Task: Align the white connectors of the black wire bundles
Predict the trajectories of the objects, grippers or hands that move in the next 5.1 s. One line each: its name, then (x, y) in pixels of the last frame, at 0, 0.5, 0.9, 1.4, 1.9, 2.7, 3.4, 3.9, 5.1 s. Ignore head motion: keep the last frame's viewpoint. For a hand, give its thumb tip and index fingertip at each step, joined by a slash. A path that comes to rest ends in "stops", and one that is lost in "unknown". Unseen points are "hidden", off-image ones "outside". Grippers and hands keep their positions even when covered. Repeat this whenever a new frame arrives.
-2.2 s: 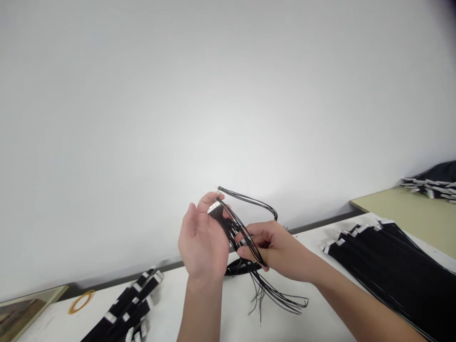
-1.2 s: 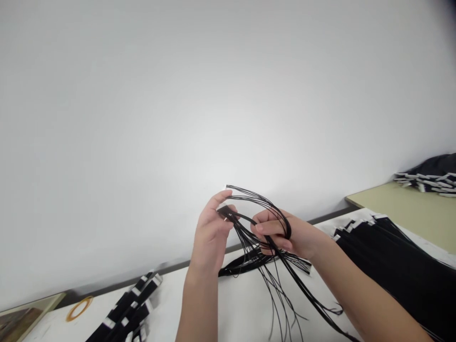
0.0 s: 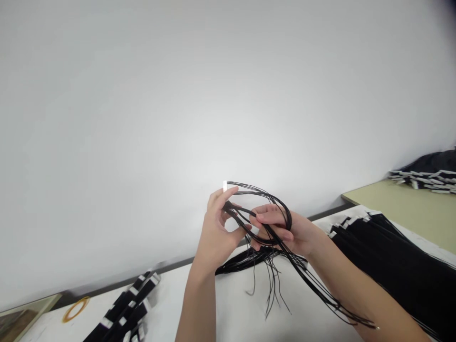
black wire bundle with white connectors: (262, 236) (263, 237) (263, 237) (266, 237) (268, 237) (277, 226) (298, 205) (294, 207) (276, 220)
left hand: (248, 224)/(242, 190) (250, 219)/(241, 188) (250, 222)/(241, 188) (250, 223)/(243, 189) (248, 224)/(244, 191) (261, 225)/(262, 217) (297, 289)/(304, 279) (271, 252)/(275, 250) (271, 239)/(282, 229)
right hand: (254, 217)/(259, 228) (254, 217)/(254, 226) (258, 216)/(261, 225) (258, 217)/(264, 224) (255, 228)/(267, 225) (263, 207)/(276, 211) (286, 186)/(301, 197) (283, 187)/(298, 199) (265, 198)/(278, 201)

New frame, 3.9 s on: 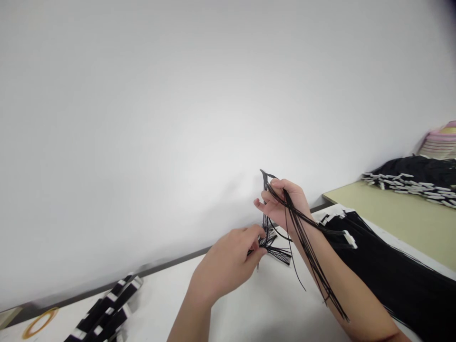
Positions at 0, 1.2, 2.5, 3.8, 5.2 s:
black wire bundle with white connectors: (284, 204) (267, 216) (258, 224) (246, 225) (248, 228)
left hand: (261, 248)/(265, 246) (262, 235)/(274, 224) (270, 246)/(256, 261) (210, 207)/(212, 210) (218, 208)/(219, 225)
right hand: (273, 185)/(287, 197) (256, 196)/(269, 199) (245, 199)/(250, 214) (241, 243)/(233, 243) (246, 246)/(237, 246)

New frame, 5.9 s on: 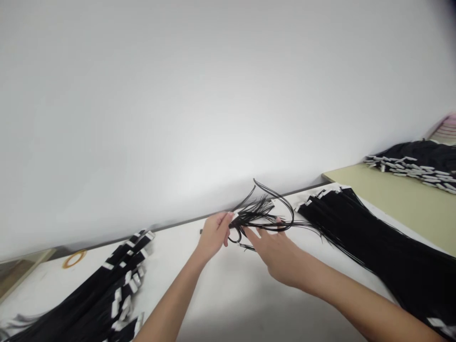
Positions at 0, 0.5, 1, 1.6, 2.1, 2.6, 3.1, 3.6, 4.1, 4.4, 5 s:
black wire bundle with white connectors: (256, 219) (254, 270) (251, 272) (259, 279) (252, 267) (252, 265) (249, 267) (249, 274) (244, 278) (244, 278) (241, 273)
left hand: (232, 213)/(228, 229) (225, 234)/(224, 247) (225, 237)/(227, 247) (231, 245)/(232, 244) (223, 247)/(230, 242) (216, 235)/(221, 234) (227, 244)/(229, 228) (224, 242)/(232, 244) (225, 244)/(232, 248) (225, 245)/(233, 245) (214, 231)/(218, 240)
right hand: (276, 254)/(244, 227) (241, 298)/(239, 273) (265, 236)/(264, 232) (267, 229)/(264, 226) (268, 224)/(266, 224) (274, 220)/(272, 223) (273, 227)/(271, 235) (266, 239)/(262, 245) (250, 247)/(248, 251) (247, 250)/(245, 255) (248, 252)/(251, 249)

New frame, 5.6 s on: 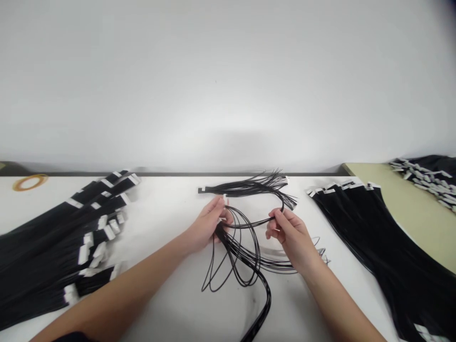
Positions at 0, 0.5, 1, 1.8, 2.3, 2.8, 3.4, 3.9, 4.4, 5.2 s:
right hand: (276, 210)/(271, 217) (257, 225)/(256, 217) (247, 240)/(246, 246) (251, 247)/(248, 249) (319, 223)/(319, 231) (340, 225)/(344, 218) (356, 229)/(355, 231) (362, 242)/(368, 248) (390, 247)/(395, 244) (295, 222)/(288, 221)

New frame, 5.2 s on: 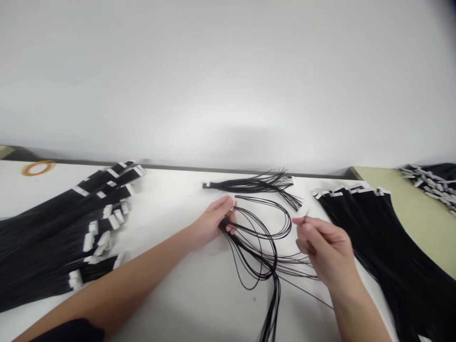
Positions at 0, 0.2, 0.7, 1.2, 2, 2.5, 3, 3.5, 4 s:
black wire bundle with white connectors: (258, 253) (259, 257) (260, 264) (259, 265) (258, 265) (258, 266) (260, 253) (261, 254) (263, 259)
left hand: (234, 198)/(236, 209) (237, 202)/(236, 214) (243, 211)/(237, 224) (244, 213)/(237, 226) (245, 217)/(240, 230) (247, 220)/(240, 233) (239, 202)/(238, 214) (239, 204)/(240, 214) (243, 208)/(242, 223)
right hand: (303, 223)/(295, 222) (273, 235)/(267, 232) (260, 227)/(253, 223) (258, 226)/(253, 224) (257, 227)/(254, 227) (257, 226)/(254, 228) (266, 224)/(279, 202) (250, 229)/(244, 221) (256, 227)/(248, 228)

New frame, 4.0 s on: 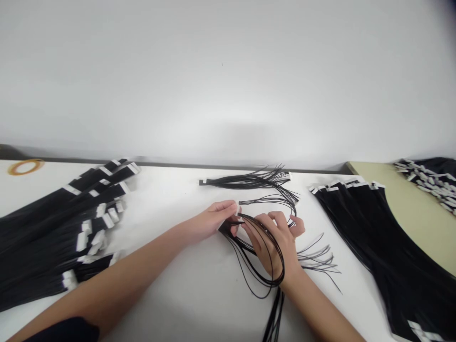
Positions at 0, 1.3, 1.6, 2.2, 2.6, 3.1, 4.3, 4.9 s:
left hand: (240, 205)/(239, 219) (233, 197)/(235, 205) (234, 197)/(236, 206) (233, 197)/(235, 207) (233, 197)/(236, 206) (235, 197)/(236, 207) (241, 212)/(238, 225) (242, 213)/(238, 227)
right hand: (253, 223)/(245, 224) (244, 230)/(245, 236) (254, 230)/(254, 230) (311, 210)/(306, 195) (336, 203)/(327, 195) (335, 201)/(329, 195) (261, 220)/(259, 228) (260, 219)/(259, 231)

